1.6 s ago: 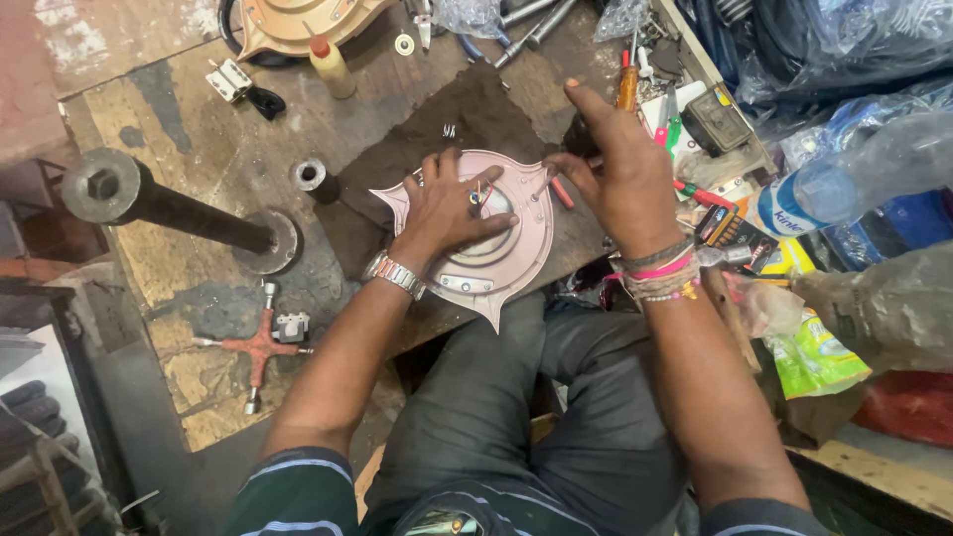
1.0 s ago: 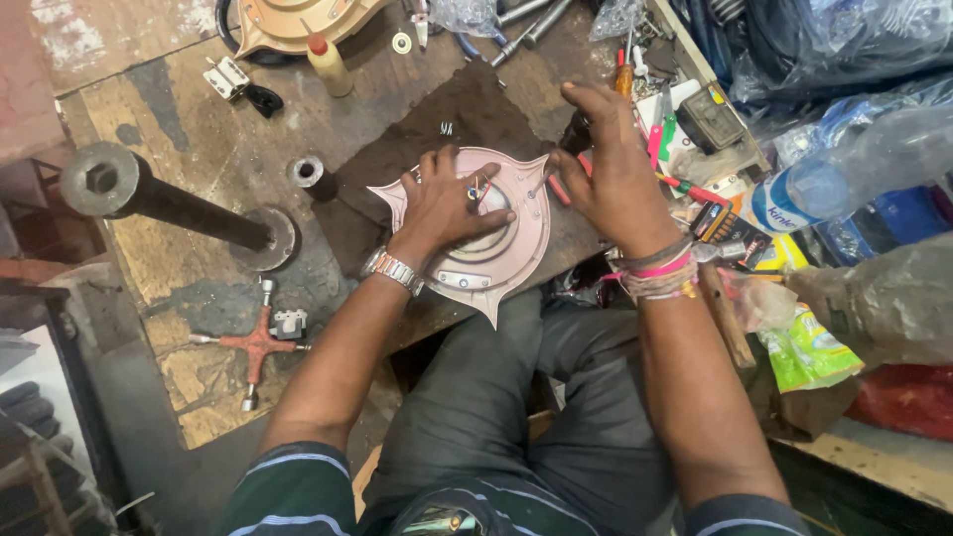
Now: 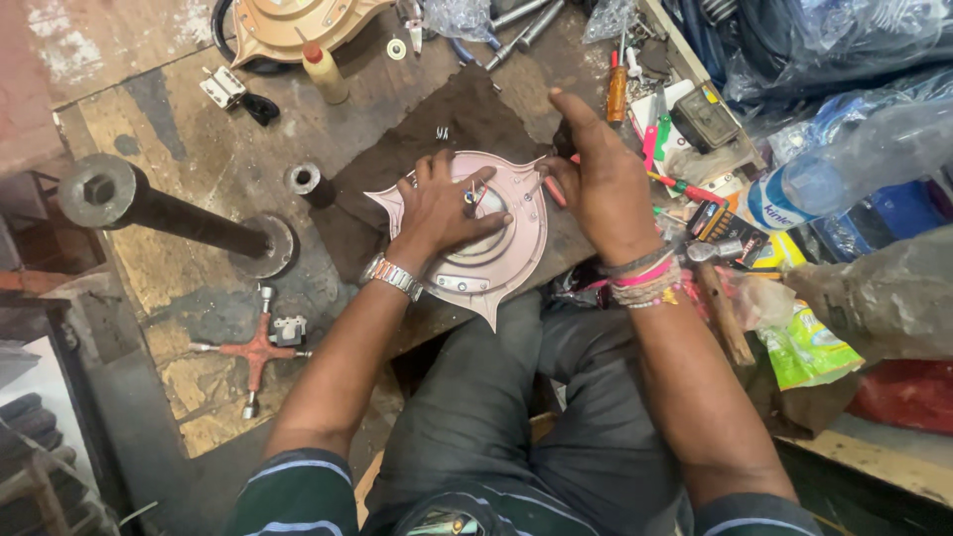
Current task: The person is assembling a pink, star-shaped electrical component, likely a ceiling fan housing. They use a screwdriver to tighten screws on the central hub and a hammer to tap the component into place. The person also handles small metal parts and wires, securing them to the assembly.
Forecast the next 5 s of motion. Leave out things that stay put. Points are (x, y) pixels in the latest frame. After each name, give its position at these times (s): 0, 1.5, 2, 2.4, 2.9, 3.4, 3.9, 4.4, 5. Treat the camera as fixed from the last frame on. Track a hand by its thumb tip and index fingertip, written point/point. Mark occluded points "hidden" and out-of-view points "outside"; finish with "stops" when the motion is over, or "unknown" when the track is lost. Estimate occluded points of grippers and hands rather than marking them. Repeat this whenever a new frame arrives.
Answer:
black-handled screwdriver: (563, 144) (568, 139) (562, 146) (595, 174) (598, 171) (585, 160) (579, 161) stops
left hand: (506, 224)/(491, 171) (507, 226)/(491, 175) (509, 226)/(488, 176) (500, 218)/(477, 154) (501, 211)/(480, 169) stops
right hand: (546, 165)/(561, 94) (559, 165)/(558, 107) (545, 161)/(569, 100) (570, 186)/(615, 131) (573, 179)/(619, 122) (558, 180)/(588, 117) (552, 176)/(573, 117) (559, 180)/(566, 128) (561, 178)/(577, 117)

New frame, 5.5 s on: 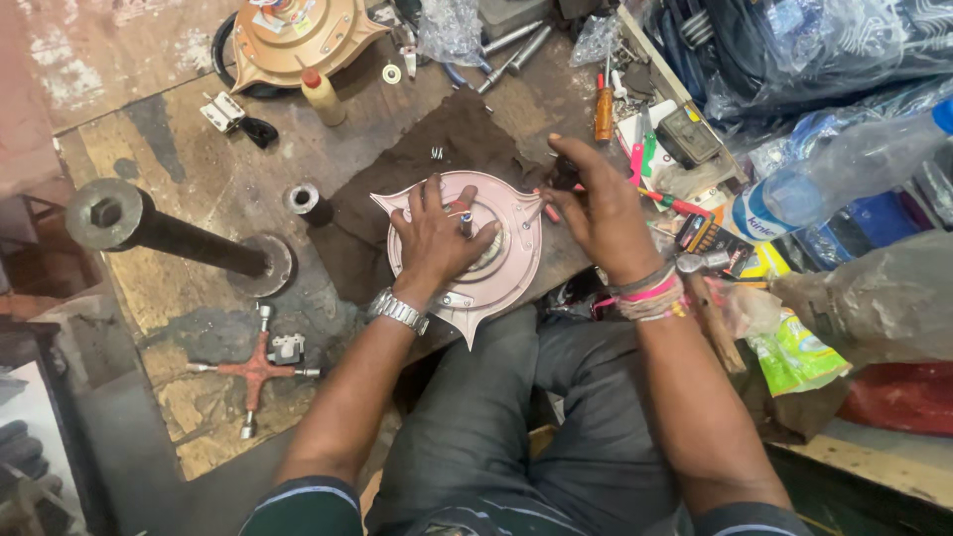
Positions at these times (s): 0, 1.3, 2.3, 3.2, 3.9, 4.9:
black-handled screwdriver: (563, 177) (553, 177) (565, 177) (559, 171) (565, 175) (616, 198)
right hand: (545, 194)/(558, 135) (538, 195)/(554, 134) (555, 191)/(559, 141) (552, 197)/(538, 150) (577, 192)/(551, 143) (582, 200)/(639, 153)

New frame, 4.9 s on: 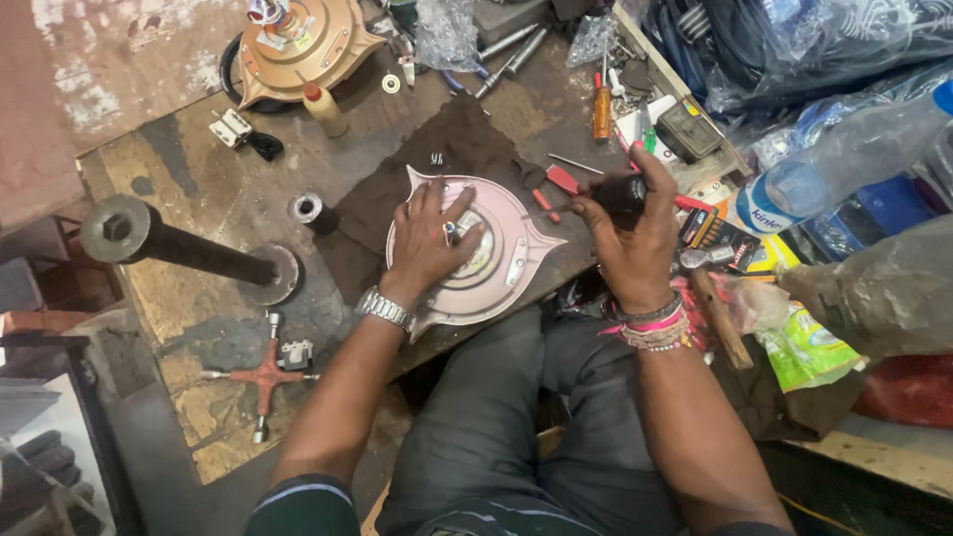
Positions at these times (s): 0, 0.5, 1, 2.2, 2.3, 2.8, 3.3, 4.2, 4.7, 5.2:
black-handled screwdriver: (615, 197) (590, 200) (568, 202) (584, 180) (570, 178) (565, 190) (553, 180) (562, 183) hidden hidden
left hand: (485, 228)/(474, 185) (479, 222)/(461, 192) (482, 220)/(461, 188) (499, 229)/(488, 189) (499, 227)/(489, 188) (493, 229)/(480, 192) (491, 229)/(478, 191) (487, 222)/(474, 191) (479, 221)/(445, 186) (446, 176)/(493, 228)
right hand: (582, 199)/(636, 150) (564, 209)/(599, 155) (564, 225)/(561, 166) (625, 155)/(613, 140) (594, 131)/(572, 137) (594, 159)/(574, 160) (569, 137)/(542, 153) (556, 136)/(550, 146) (554, 224)/(568, 192) (516, 269)/(533, 230)

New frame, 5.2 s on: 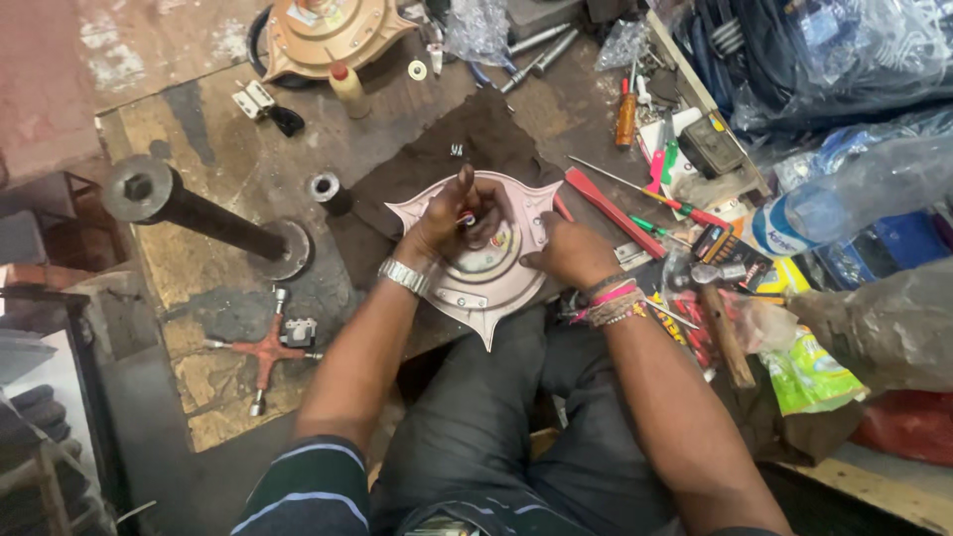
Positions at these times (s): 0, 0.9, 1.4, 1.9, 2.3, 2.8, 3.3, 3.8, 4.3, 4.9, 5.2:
black-handled screwdriver: hidden (629, 201) (586, 171) (588, 151) (578, 151) (561, 135) (597, 157) (553, 142) (559, 149) (569, 144) (584, 135)
left hand: (466, 165)/(506, 221) (494, 230)/(460, 175) (493, 224)/(495, 192) (496, 223)/(498, 191) (497, 223)/(499, 192) (496, 226)/(497, 196) (495, 225)/(495, 193) (494, 222)/(495, 191) (494, 222)/(495, 190) (494, 223)/(495, 194) (504, 223)/(466, 180)
right hand: (524, 264)/(544, 228) (600, 169)/(610, 178) (592, 140)/(580, 154) (595, 128)/(588, 123) (581, 135)/(568, 138) (562, 127)/(543, 139) (652, 115)/(627, 136) (556, 114)/(541, 131) (569, 102)/(563, 131) (593, 91)/(570, 110) (604, 73)/(590, 104)

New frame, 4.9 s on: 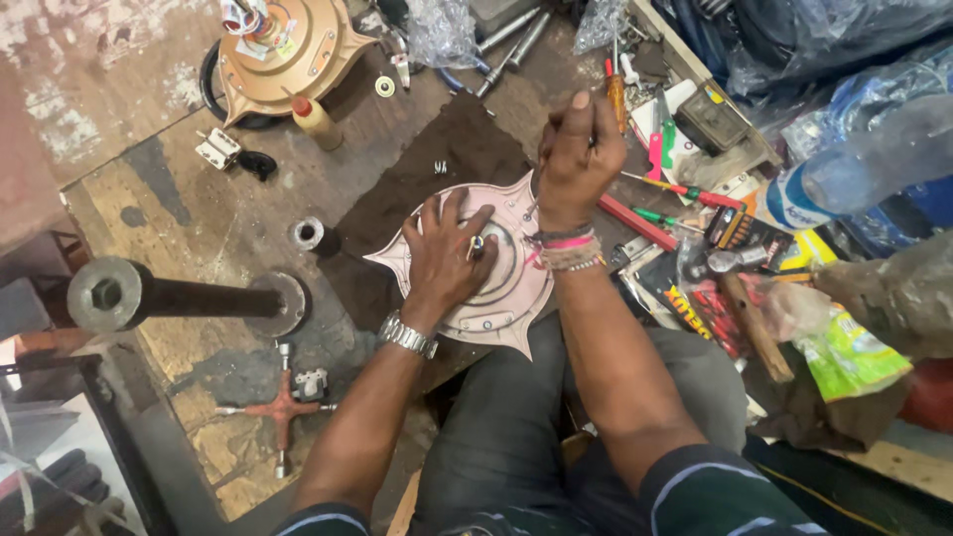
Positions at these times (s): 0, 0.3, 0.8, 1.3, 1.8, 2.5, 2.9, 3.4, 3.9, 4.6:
black-handled screwdriver: (563, 156) (578, 151) (587, 184) (573, 181) (555, 163) (562, 163) (563, 167) (580, 165) (578, 174) (580, 144)
left hand: (492, 241)/(490, 209) (503, 240)/(457, 197) (489, 226)/(471, 194) (491, 224)/(463, 196) (507, 238)/(475, 197) (500, 236)/(484, 199) (499, 238)/(481, 201) (498, 244)/(482, 205) (499, 246)/(483, 207) (503, 238)/(455, 206)
right hand: (583, 96)/(559, 118) (592, 81)/(581, 114) (601, 135)/(587, 164) (591, 134)/(576, 158) (551, 154)/(525, 156) (571, 116)/(554, 125) (569, 128)/(555, 143) (605, 111)/(577, 123) (599, 119)/(577, 139) (592, 89)/(580, 114)

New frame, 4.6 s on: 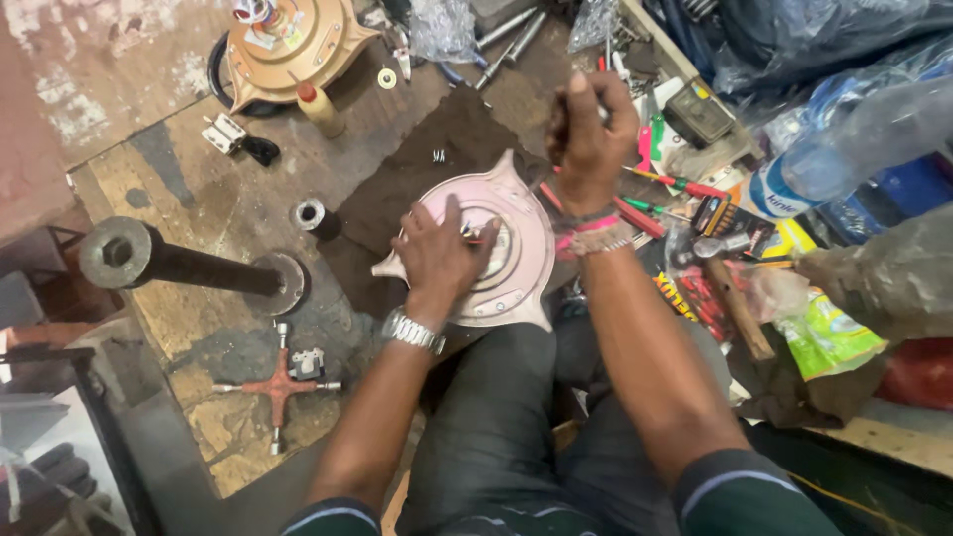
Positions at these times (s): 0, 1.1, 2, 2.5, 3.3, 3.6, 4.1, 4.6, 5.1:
black-handled screwdriver: (569, 130) (581, 190) (580, 160) (578, 179) (570, 169) (570, 164) (569, 157) (587, 162) (697, 172)
left hand: (497, 227)/(450, 196) (486, 223)/(482, 192) (490, 224)/(478, 190) (482, 219)/(477, 189) (485, 221)/(479, 191) (485, 220)/(480, 188) (490, 221)/(480, 186) (486, 223)/(480, 194) (491, 224)/(454, 173)
right hand: (580, 77)/(569, 102) (594, 145)/(581, 164) (618, 108)/(593, 130) (580, 177)/(572, 189) (561, 171)/(560, 184) (562, 166)/(557, 179) (559, 141)/(549, 158) (581, 124)/(573, 147) (672, 162)/(688, 156)

